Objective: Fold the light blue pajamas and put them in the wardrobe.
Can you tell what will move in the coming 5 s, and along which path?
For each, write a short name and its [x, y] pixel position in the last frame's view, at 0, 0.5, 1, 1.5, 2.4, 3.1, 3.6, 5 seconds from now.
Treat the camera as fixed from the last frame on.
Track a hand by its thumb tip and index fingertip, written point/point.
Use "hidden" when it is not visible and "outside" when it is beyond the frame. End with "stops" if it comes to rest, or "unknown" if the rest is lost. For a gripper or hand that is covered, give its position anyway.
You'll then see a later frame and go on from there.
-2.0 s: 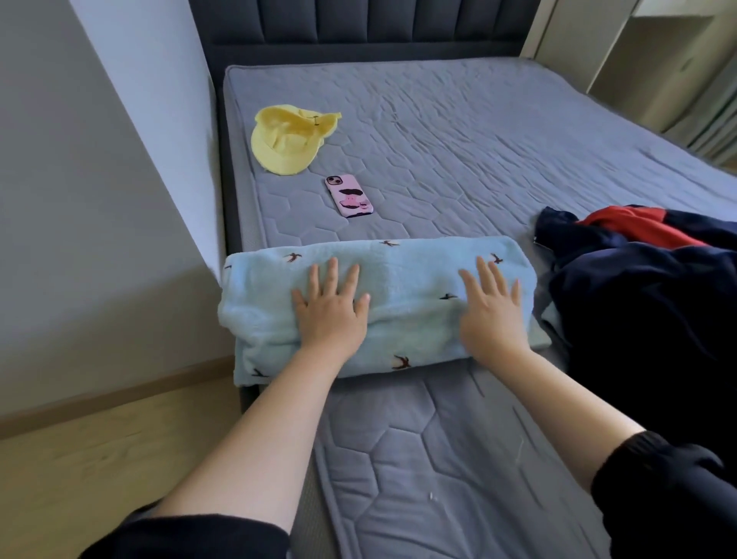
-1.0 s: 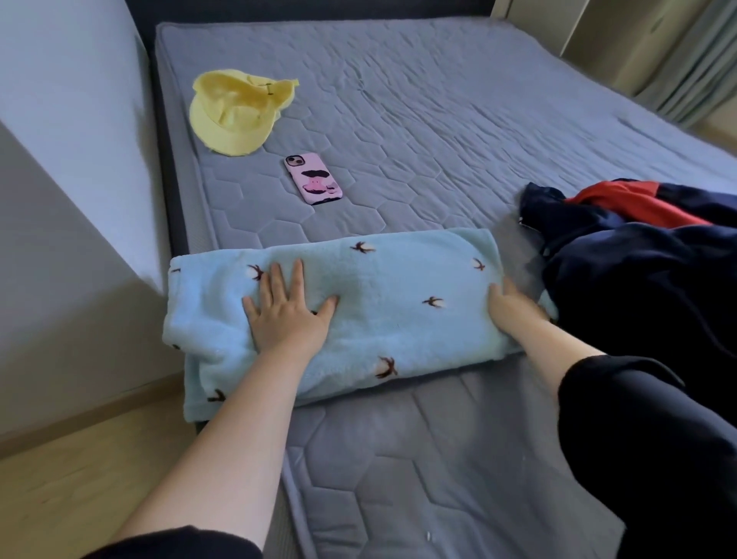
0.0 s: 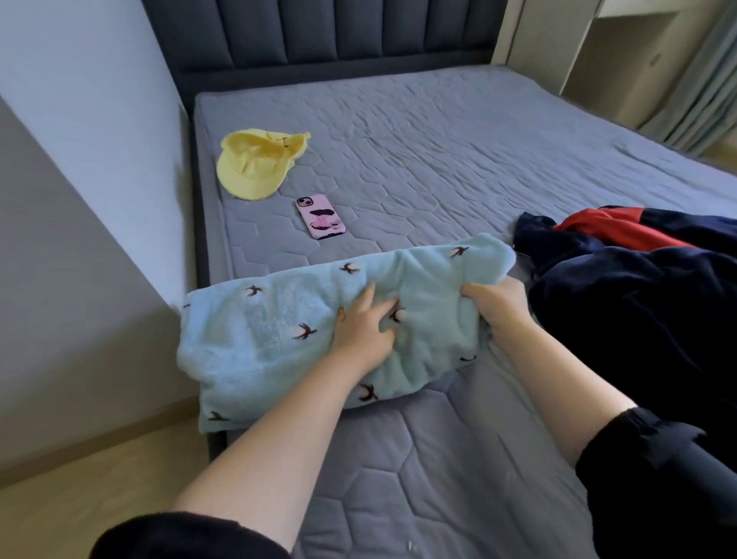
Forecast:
light blue fleece pajama top: [340, 328] [311, 333] [291, 339] [322, 322] [351, 318] [335, 342] [364, 322] [360, 319]
left hand: [391, 323]/[391, 289] [327, 293]/[348, 298] [220, 335]/[182, 331] [260, 299]/[262, 305] [282, 294]/[280, 286] [243, 279]/[243, 233] [267, 261]/[281, 277] [356, 391]/[353, 307]
right hand: [460, 289]/[468, 284] [378, 266]/[392, 270] [337, 281]/[319, 285] [400, 229]/[403, 228] [308, 370]/[284, 353] [348, 290]/[365, 261] [443, 269]/[449, 272] [398, 336]/[398, 333]

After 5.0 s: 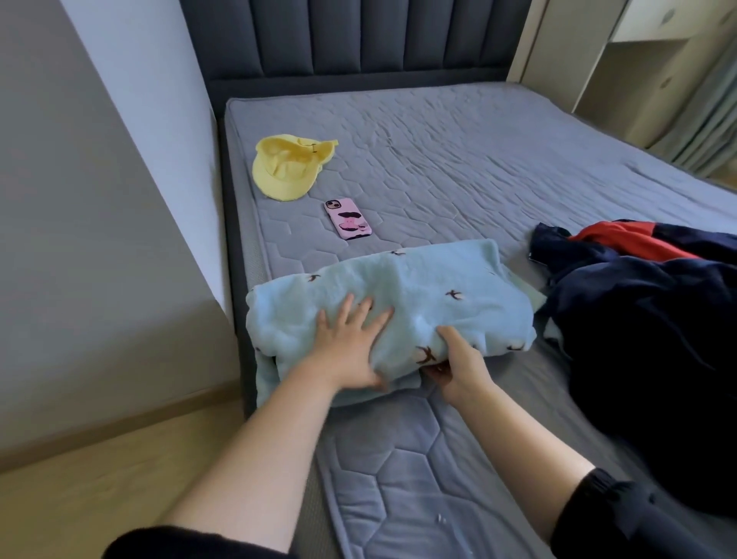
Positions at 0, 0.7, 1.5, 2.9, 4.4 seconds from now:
light blue fleece pajama top: [394, 313] [378, 276] [373, 281] [367, 290] [366, 296]
left hand: [390, 379]/[387, 302] [353, 260]/[355, 233] [346, 232]/[345, 233] [337, 232]/[353, 238] [277, 230]/[268, 236]
right hand: [429, 330]/[428, 328] [411, 249]/[422, 222] [414, 228]/[401, 210] [429, 229]/[423, 239] [332, 288]/[333, 264]

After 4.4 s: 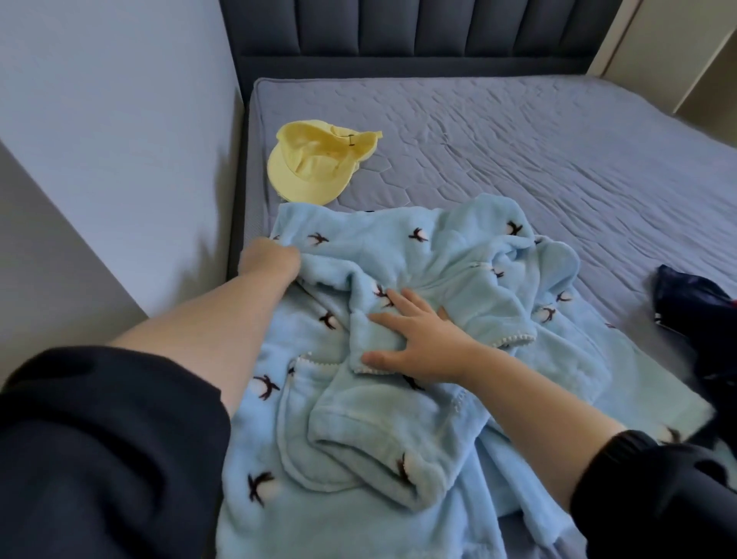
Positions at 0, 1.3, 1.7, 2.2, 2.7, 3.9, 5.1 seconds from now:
light blue fleece pajama top: [409, 363] [441, 375] [447, 393] [444, 385] [426, 388] [420, 367] [417, 368]
left hand: [289, 251]/[277, 258] [391, 411]/[382, 362] [414, 446]/[436, 394] [452, 501]/[458, 480] [340, 316]/[324, 306] [430, 304]/[413, 274] [507, 387]/[494, 334]
right hand: [361, 358]/[364, 310] [578, 410]/[569, 362] [676, 447]/[680, 416] [598, 442]/[588, 436] [426, 319]/[436, 288] [463, 262]/[456, 240] [541, 282]/[556, 287]

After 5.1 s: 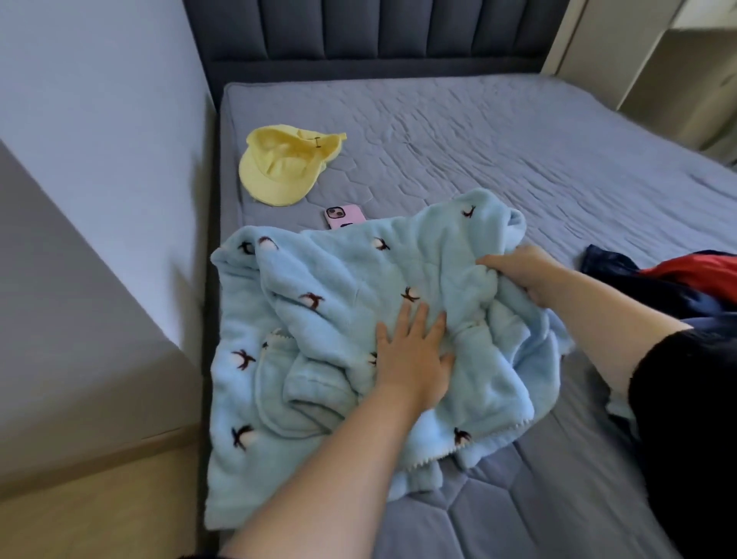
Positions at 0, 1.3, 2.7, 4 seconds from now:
light blue fleece pajama top: [374, 340] [290, 366] [315, 375] [295, 433]
left hand: [448, 349]/[438, 307] [190, 448]/[201, 443] [288, 276]/[288, 249] [45, 256]/[121, 278]
right hand: [473, 261]/[487, 265] [308, 346]/[315, 298] [327, 350]/[360, 337] [145, 411]/[241, 276]

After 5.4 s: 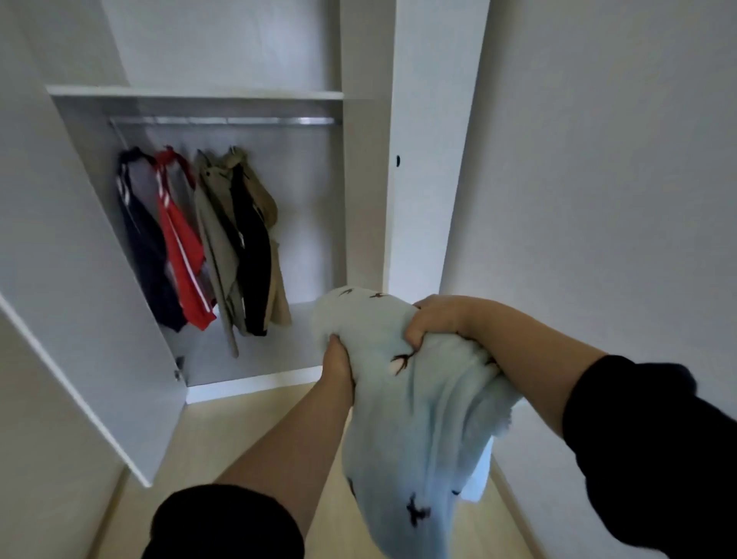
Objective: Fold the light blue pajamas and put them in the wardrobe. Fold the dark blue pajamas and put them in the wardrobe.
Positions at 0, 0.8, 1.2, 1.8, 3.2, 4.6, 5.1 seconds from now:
light blue fleece pajama top: [409, 398] [210, 162] [211, 68] [153, 33] [156, 55] [169, 39] hidden
left hand: [338, 328]/[359, 339] [167, 138]/[179, 162] [133, 44]/[133, 57] outside [150, 65]/[140, 56] [301, 107]/[311, 78] [480, 203]/[515, 171]
right hand: [407, 348]/[401, 338] [236, 130]/[237, 146] [204, 25]/[197, 40] [172, 13]/[177, 19] [185, 76]/[177, 56] [323, 91]/[336, 75] [530, 211]/[569, 194]

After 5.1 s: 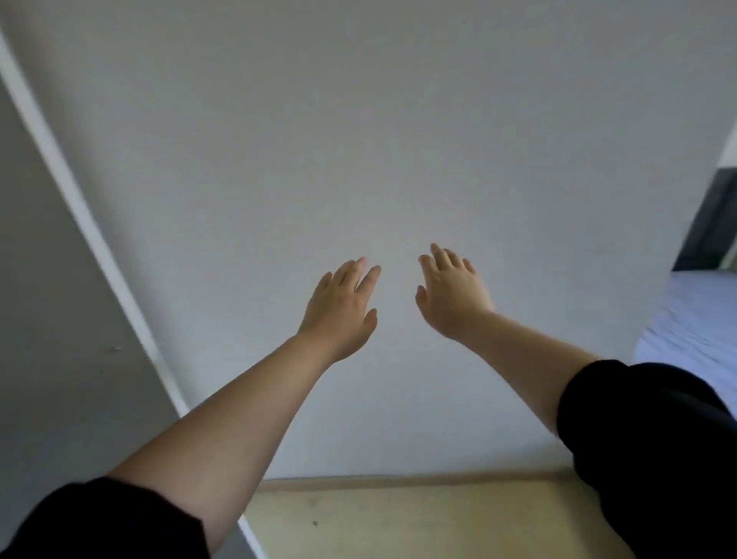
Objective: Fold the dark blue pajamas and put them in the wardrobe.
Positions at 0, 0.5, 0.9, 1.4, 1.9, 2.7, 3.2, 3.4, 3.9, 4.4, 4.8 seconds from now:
left hand: [375, 304]/[375, 262] [536, 274]/[541, 247] [634, 296]/[634, 273] [696, 347]/[706, 331] outside/[736, 401] outside outside outside outside outside outside
right hand: [420, 283]/[423, 257] [577, 266]/[583, 253] [671, 288]/[675, 277] [727, 340]/[727, 332] outside outside outside outside outside outside outside

